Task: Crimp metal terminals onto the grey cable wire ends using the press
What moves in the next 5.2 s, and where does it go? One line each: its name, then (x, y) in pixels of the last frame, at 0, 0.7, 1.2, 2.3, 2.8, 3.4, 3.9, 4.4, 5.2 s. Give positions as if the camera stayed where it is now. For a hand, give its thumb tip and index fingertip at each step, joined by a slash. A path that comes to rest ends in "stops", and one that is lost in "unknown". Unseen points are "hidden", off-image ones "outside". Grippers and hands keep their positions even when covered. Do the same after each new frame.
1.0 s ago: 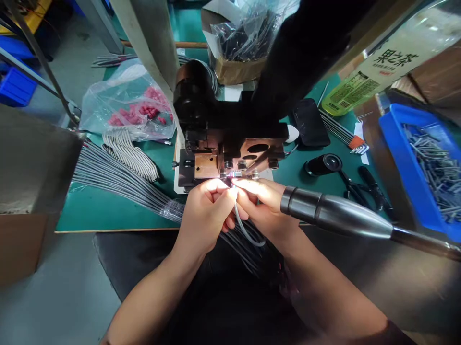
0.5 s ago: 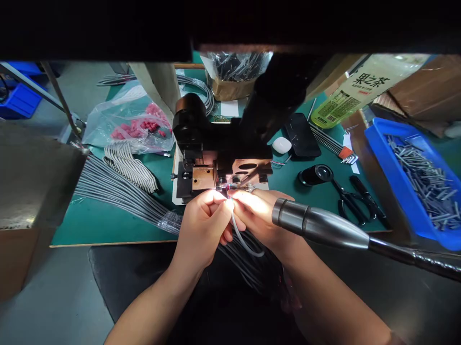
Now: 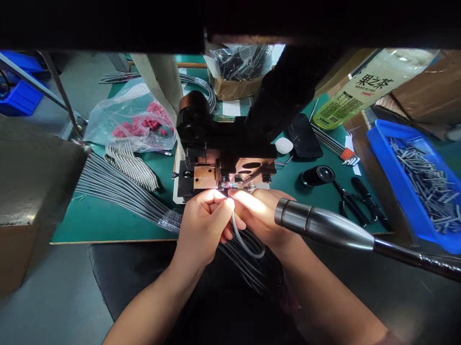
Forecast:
grey cable: (241, 241) (240, 239) (240, 240) (261, 250) hidden hidden hidden hidden hidden
pink connector: hidden hidden hidden hidden hidden (182, 206) (217, 227) (229, 193) (233, 188)
left hand: (231, 202)/(233, 213) (232, 200)/(234, 212) (233, 199)/(234, 212) (251, 253)/(248, 259) (161, 134)/(162, 136) (179, 210)/(182, 203) (210, 225)/(218, 219) (213, 221)/(220, 219) (215, 226)/(224, 224)
right hand: (233, 199)/(238, 205) (233, 205)/(234, 204) (234, 205)/(234, 203) (260, 272)/(262, 278) unknown

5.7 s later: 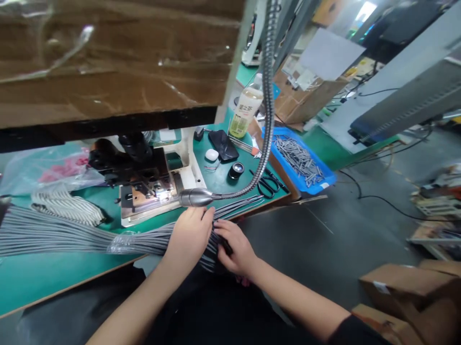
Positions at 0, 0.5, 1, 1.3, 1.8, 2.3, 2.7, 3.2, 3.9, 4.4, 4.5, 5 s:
grey cable: hidden hidden (227, 214) (235, 212) (195, 231) (173, 224) (171, 223) (176, 224) (177, 216) (172, 221) (172, 221) (176, 221)
left hand: (209, 221)/(214, 210) (216, 214)/(217, 217) (215, 212)/(216, 215) (220, 217)/(221, 220) (185, 226)/(184, 231) (168, 218)/(165, 223) (165, 214)/(163, 220) (163, 214)/(167, 220) (167, 206)/(167, 215) (168, 206)/(170, 215) stops
right hand: (222, 247)/(213, 232) (232, 224)/(227, 218) (234, 209)/(228, 206) (248, 199)/(241, 200) (184, 231)/(196, 246) (163, 226)/(178, 239) (163, 222)/(176, 236) (178, 207)/(178, 208) (159, 197)/(176, 215) (157, 193)/(179, 214) (157, 194)/(178, 214) (171, 204)/(171, 206)

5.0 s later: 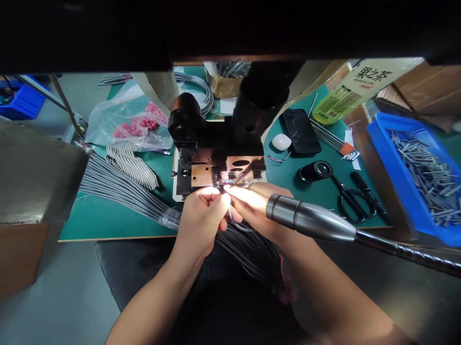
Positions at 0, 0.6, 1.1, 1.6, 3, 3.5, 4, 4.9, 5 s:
grey cable: (234, 222) (232, 217) (232, 218) (234, 221) (292, 271) hidden hidden hidden hidden
pink connector: hidden hidden hidden hidden hidden hidden (157, 154) (226, 183) (225, 183)
left hand: (228, 198)/(231, 211) (229, 195)/(232, 210) (227, 194)/(227, 210) (227, 195)/(229, 209) (184, 206)/(192, 219) (172, 129)/(165, 127) (160, 158)/(164, 153) (209, 211)/(216, 210) (210, 211)/(216, 209)
right hand: (231, 199)/(229, 200) (231, 198)/(228, 200) (244, 209)/(233, 210) (250, 222)/(234, 212) (279, 264)/(278, 264) unknown

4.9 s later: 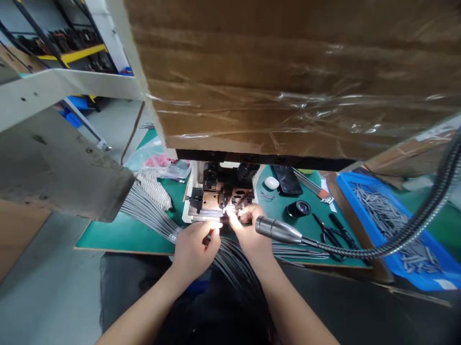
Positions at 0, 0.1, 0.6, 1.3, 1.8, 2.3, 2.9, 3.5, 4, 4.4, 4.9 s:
grey cable: hidden hidden hidden hidden (293, 277) (245, 254) (231, 244) stops
left hand: (214, 230)/(219, 230) (215, 230)/(220, 229) (245, 249)/(248, 245) (268, 248)/(264, 252) (276, 268)/(280, 264) (238, 246)/(237, 251) (226, 238)/(224, 241) (225, 228)/(228, 239) (230, 220)/(230, 228) stops
right hand: (231, 212)/(240, 218) (229, 210)/(241, 219) (264, 270)/(260, 256) (273, 290)/(271, 274) (319, 268)/(304, 269) (236, 254)/(251, 273) (223, 245)/(230, 263) (230, 227)/(234, 240) (231, 215)/(237, 231) (230, 212)/(242, 237) (231, 215)/(239, 230)

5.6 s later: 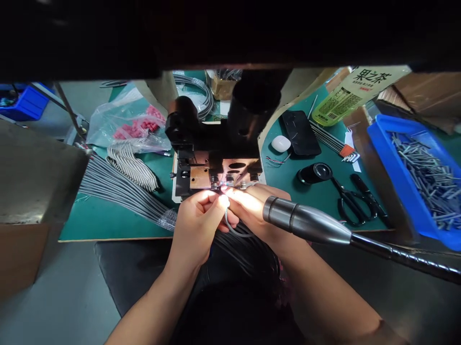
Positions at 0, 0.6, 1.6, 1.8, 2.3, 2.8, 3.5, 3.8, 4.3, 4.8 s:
grey cable: (230, 227) (233, 226) (233, 224) (233, 224) (233, 224) (241, 239) (266, 245) (278, 247) (302, 253) (302, 253)
pink connector: (223, 179) (223, 179) (223, 179) (223, 179) (223, 179) (224, 209) (264, 246) (298, 278) hidden hidden
pink connector: hidden hidden hidden hidden hidden hidden hidden hidden (215, 220) (225, 192)
left hand: (226, 196)/(231, 207) (228, 194)/(231, 205) (227, 194)/(230, 208) (226, 195)/(230, 208) (226, 195)/(230, 207) (229, 226)/(230, 240) (173, 129)/(166, 128) (159, 136)/(159, 137) (208, 220)/(217, 211) (206, 217)/(213, 207)
right hand: (228, 198)/(221, 196) (230, 198)/(236, 213) (247, 223)/(230, 209) (249, 223)/(232, 212) (250, 224)/(236, 214) (248, 248)/(248, 253) unknown

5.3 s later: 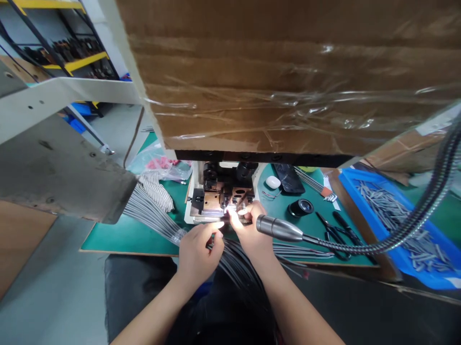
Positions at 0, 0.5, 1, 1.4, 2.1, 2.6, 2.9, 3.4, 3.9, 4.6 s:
grey cable: hidden hidden hidden hidden (278, 257) (291, 267) (242, 257) (239, 245) (234, 248) (236, 253)
left hand: (216, 233)/(222, 228) (229, 241)/(232, 235) (262, 246)/(262, 250) (266, 247)/(264, 251) (268, 246)/(265, 250) (271, 266)/(274, 265) (238, 247)/(238, 251) (228, 229)/(226, 237) (227, 227)/(226, 237) (228, 224)/(228, 232)
right hand: (235, 210)/(243, 219) (263, 262)/(257, 254) (277, 296)/(275, 276) (280, 290)/(276, 265) (297, 267)/(289, 251) (283, 272)/(278, 288) (235, 260)/(237, 282) (241, 230)/(242, 243) (231, 224)/(235, 235) (232, 217)/(232, 228)

